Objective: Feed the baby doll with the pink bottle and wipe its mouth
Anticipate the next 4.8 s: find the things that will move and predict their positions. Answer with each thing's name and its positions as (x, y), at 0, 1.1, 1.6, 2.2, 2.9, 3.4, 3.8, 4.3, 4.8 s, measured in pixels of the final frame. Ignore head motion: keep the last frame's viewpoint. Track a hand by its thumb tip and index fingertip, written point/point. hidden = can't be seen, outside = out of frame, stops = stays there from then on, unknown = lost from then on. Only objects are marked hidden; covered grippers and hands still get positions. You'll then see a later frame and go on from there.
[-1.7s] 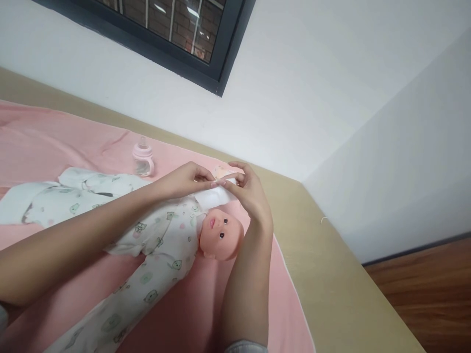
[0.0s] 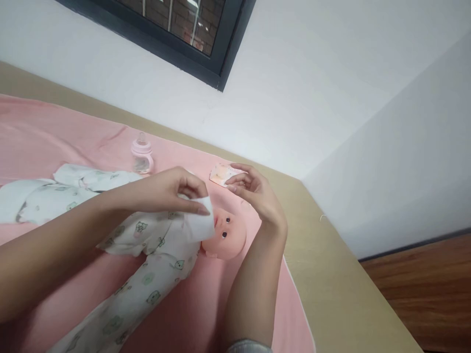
white wipe: (200, 218) (202, 222) (207, 216) (212, 220) (212, 213) (207, 223) (205, 220) (206, 215) (210, 212)
left hand: (210, 214)/(204, 215) (203, 214)/(204, 220) (207, 211)/(212, 215) (210, 215)/(216, 221) (211, 209)/(217, 214) (207, 223)/(207, 226) (205, 219)/(207, 221) (209, 214)/(208, 217) (209, 209)/(214, 212)
right hand: (229, 188)/(231, 166) (231, 195)/(225, 191) stops

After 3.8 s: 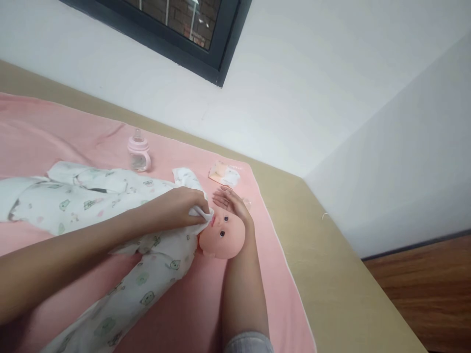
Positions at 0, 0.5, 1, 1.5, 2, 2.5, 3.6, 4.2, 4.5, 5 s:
white wipe: (202, 219) (204, 214) (207, 211) (209, 221) (210, 216) (207, 196) (210, 186) (224, 198) (213, 195) (213, 195)
left hand: (202, 217)/(204, 220) (206, 212)/(205, 215) (206, 207)/(211, 211) (208, 214)/(213, 222) (208, 210)/(215, 214) (208, 194)/(213, 194) (200, 188)/(203, 171) (195, 177)/(197, 163) (181, 162)/(185, 152) (159, 140)/(163, 138)
right hand: (227, 192)/(223, 189) (226, 192)/(222, 188) (226, 192)/(222, 188) (225, 192)/(222, 188) (225, 192)/(222, 188) (224, 197)/(217, 184) (228, 182)/(231, 172) (234, 200)/(237, 193) (231, 192)/(228, 187) (210, 202)/(212, 188)

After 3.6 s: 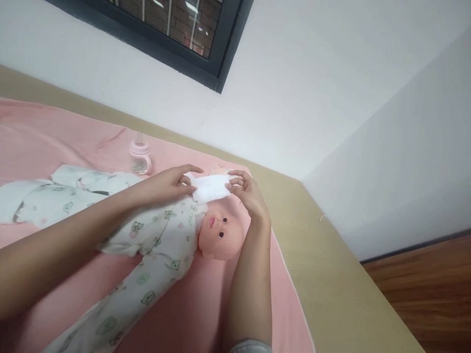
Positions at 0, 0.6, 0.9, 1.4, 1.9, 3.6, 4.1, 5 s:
white wipe: (211, 187) (223, 200) (214, 196) stops
pink baby bottle: (140, 156) (140, 156) (140, 156) (140, 156) (140, 156) (138, 156) (173, 156) (197, 177)
clear bottle cap: (245, 205) (245, 205) (245, 205) (245, 205) (245, 205) (246, 201) (232, 165) (221, 169)
left hand: (200, 190)/(203, 174) (196, 180)/(197, 166) (182, 165)/(185, 156) (162, 145)/(165, 143) (144, 126)/(148, 126) (144, 159)/(139, 146) (175, 162)/(178, 139) (201, 196)/(202, 153)
right hand: (227, 184)/(230, 175) (233, 203)/(236, 196) (230, 195)/(227, 190) (210, 205)/(211, 191) (208, 207)/(210, 192) (242, 203)/(247, 192) (225, 177)/(241, 151) (196, 185)/(234, 143)

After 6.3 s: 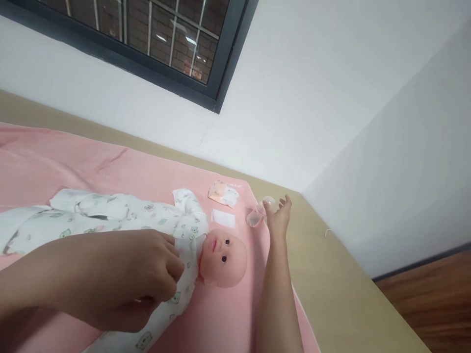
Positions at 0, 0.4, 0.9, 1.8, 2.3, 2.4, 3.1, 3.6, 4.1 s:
pink baby bottle: (259, 214) (258, 213) (258, 213) (257, 213) (256, 213) (255, 209) (194, 203) (175, 178) (140, 174)
clear bottle cap: (269, 205) (267, 204) (267, 204) (266, 204) (265, 203) (267, 201) (215, 193) (261, 184) (248, 218)
right hand: (266, 202)/(286, 195) (295, 203)/(303, 203) (290, 200)/(298, 202) (259, 207)/(271, 196) (257, 208)/(271, 197) (257, 204)/(272, 194) (190, 208)/(219, 173) (247, 188)/(268, 174) (244, 219)/(255, 210)

